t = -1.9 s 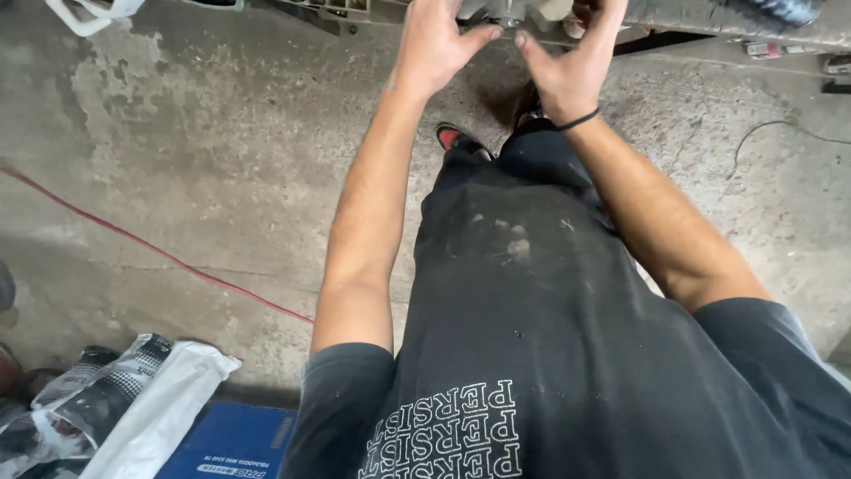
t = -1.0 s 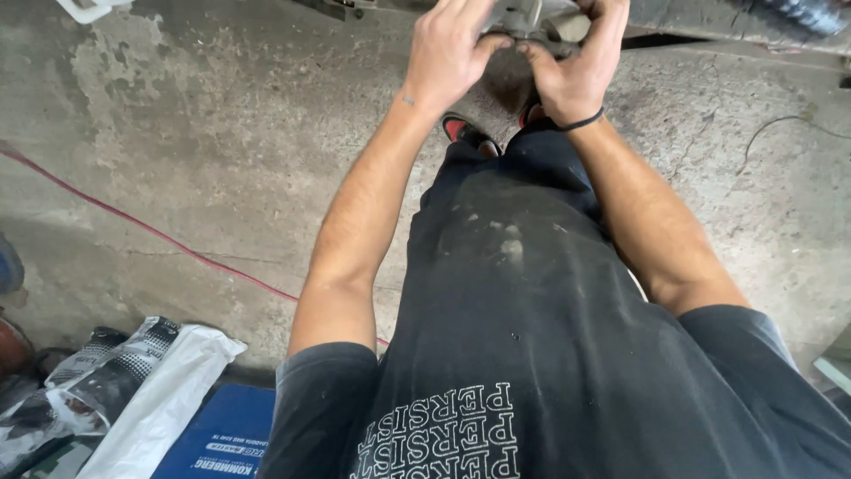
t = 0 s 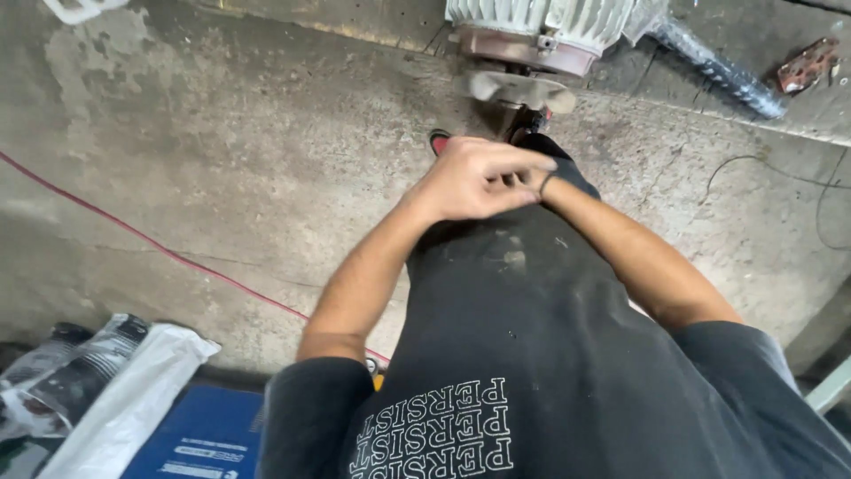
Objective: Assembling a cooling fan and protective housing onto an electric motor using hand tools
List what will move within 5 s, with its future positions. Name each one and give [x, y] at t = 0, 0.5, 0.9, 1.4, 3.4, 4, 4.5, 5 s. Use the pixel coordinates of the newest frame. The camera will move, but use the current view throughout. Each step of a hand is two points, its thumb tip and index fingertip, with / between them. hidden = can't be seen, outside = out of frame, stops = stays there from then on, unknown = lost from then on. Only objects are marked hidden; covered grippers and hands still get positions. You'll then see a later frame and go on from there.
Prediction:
grey metal fan cover: hidden hidden outside outside hidden outside outside [535, 245]
left hand: [538, 196]/[548, 164] [534, 141]/[524, 147] [552, 179]/[559, 163] [664, 227]/[657, 192] [348, 70]/[360, 62] [423, 153]/[422, 145] [393, 193]/[388, 186] [422, 291]/[442, 166]
right hand: [497, 133]/[499, 118] [682, 118]/[691, 106] outside outside [714, 17]/[692, 31] outside outside [616, 254]/[609, 203]

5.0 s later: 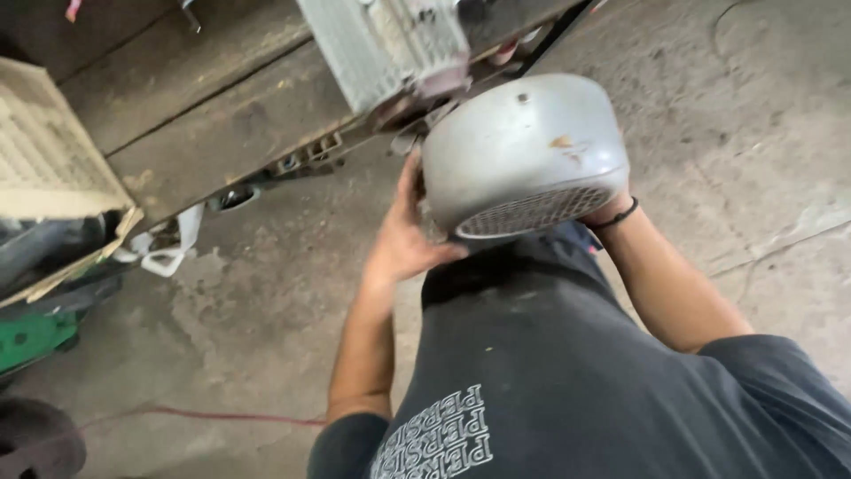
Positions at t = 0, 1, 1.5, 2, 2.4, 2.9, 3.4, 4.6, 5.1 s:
grey metal fan cover: [524, 157] [703, 395] [666, 374] [477, 211] [409, 177] [614, 112] outside [417, 135] [387, 86]
left hand: [464, 260]/[411, 155] [557, 318]/[520, 314] [565, 343]/[498, 289] [430, 221]/[413, 212] [435, 253]/[392, 171] [550, 223]/[518, 149] [717, 210]/[647, 148] [364, 153]/[386, 141] [357, 130]/[374, 125]
right hand: [600, 115]/[564, 88] [656, 285]/[664, 231] [653, 290]/[635, 241] [533, 171]/[526, 154] [501, 138]/[483, 138] [643, 90]/[624, 47] [732, 209]/[697, 131] [494, 107]/[476, 110] [491, 79]/[470, 90]

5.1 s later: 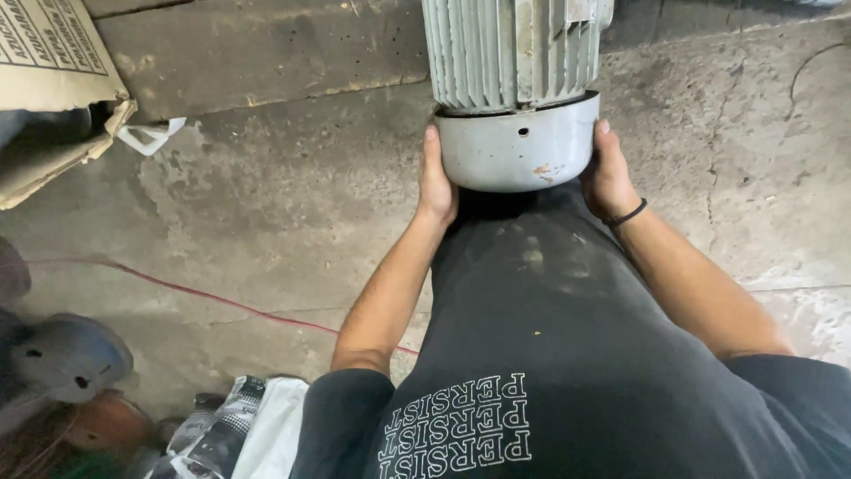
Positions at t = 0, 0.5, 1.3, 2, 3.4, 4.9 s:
grey metal fan cover: [516, 146] [518, 144] [515, 142] [508, 140] [549, 145] [549, 145]
left hand: [434, 124]/[446, 110] [432, 116]/[443, 106] [431, 115]/[446, 95] [430, 115]/[440, 104] outside outside
right hand: [602, 117]/[568, 108] [604, 104]/[560, 97] [604, 101]/[557, 92] [593, 108]/[552, 101] outside/[848, 108] outside

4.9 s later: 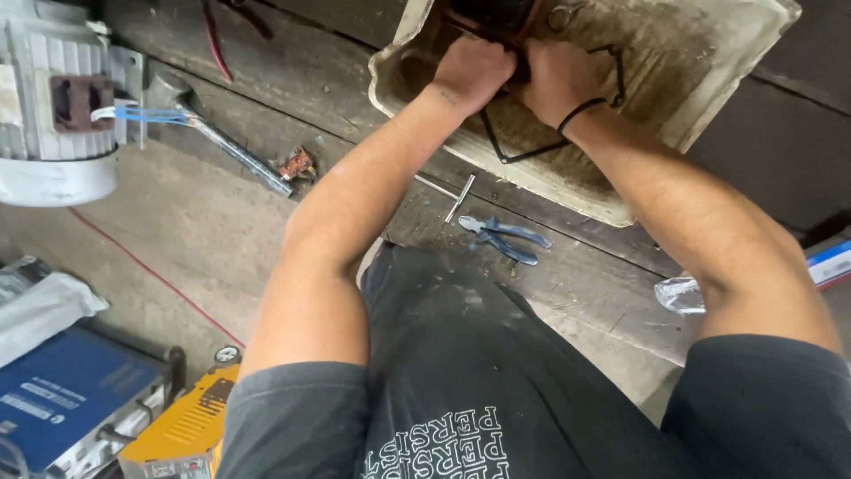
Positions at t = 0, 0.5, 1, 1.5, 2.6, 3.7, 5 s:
left hand: [486, 70]/[494, 79] [479, 100]/[490, 95] [410, 332]/[419, 334] [353, 310]/[362, 309] [505, 83]/[538, 79] [459, 183]/[474, 168] [106, 285]/[119, 282]
right hand: [528, 79]/[531, 69] [509, 67]/[527, 65] [513, 69]/[532, 51] [514, 74]/[525, 48] [575, 121]/[568, 103] [603, 107]/[604, 102] [65, 304]/[59, 300]

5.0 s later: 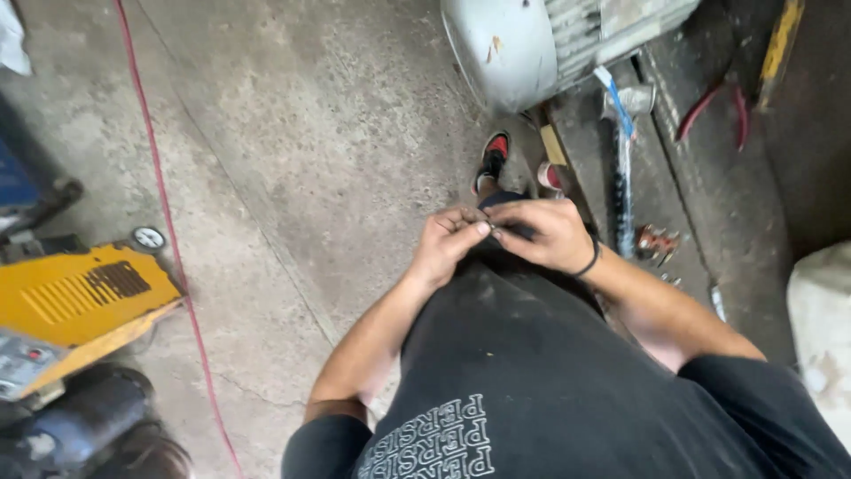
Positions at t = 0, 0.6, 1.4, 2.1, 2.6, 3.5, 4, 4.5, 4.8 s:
grey metal fan cover: [499, 53] [500, 40] [509, 42] [510, 36] [501, 36] [518, 30] [492, 51] [481, 42] [473, 36]
dirty white plastic tray: [824, 319] [824, 319] [824, 319] [824, 319] [824, 319] [824, 319] [824, 319] [829, 352] outside
small metal screw: [488, 224] [530, 9] [530, 6] [532, 12] [521, 11] hidden hidden hidden hidden
left hand: [491, 224]/[487, 224] [480, 62]/[440, 11] [502, 71]/outside [504, 69]/outside [494, 69]/outside outside outside unknown
right hand: [489, 229]/[489, 221] [539, 10]/outside [538, 7]/outside [535, 13]/[556, 4] [518, 8]/[553, 3] [585, 134]/[601, 149] outside [847, 378]/[850, 381] outside/[845, 389]

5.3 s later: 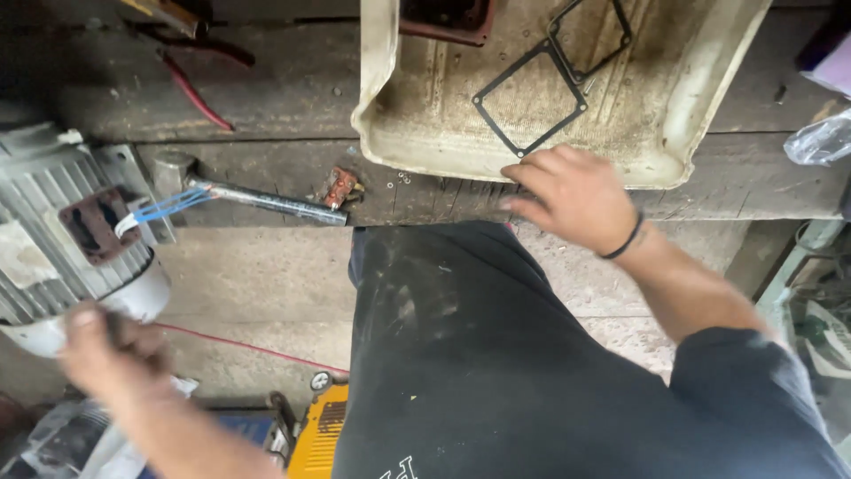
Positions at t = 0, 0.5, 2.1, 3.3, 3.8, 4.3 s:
dirty white plastic tray: [545, 80] [538, 119] stops
square red-rimmed terminal box lid: [445, 19] [445, 19] [537, 100] hidden hidden hidden
grey and red terminal box housing: hidden hidden [649, 54] [667, 62] [632, 46] [611, 60]
left hand: [94, 318]/[101, 328] [375, 224]/[389, 228] [528, 113]/[479, 131] unknown
right hand: [503, 205]/[509, 176] [478, 31]/[483, 22] outside/[730, 26] [694, 81]/[694, 74] [627, 65]/[656, 56] [600, 106]/[642, 70]

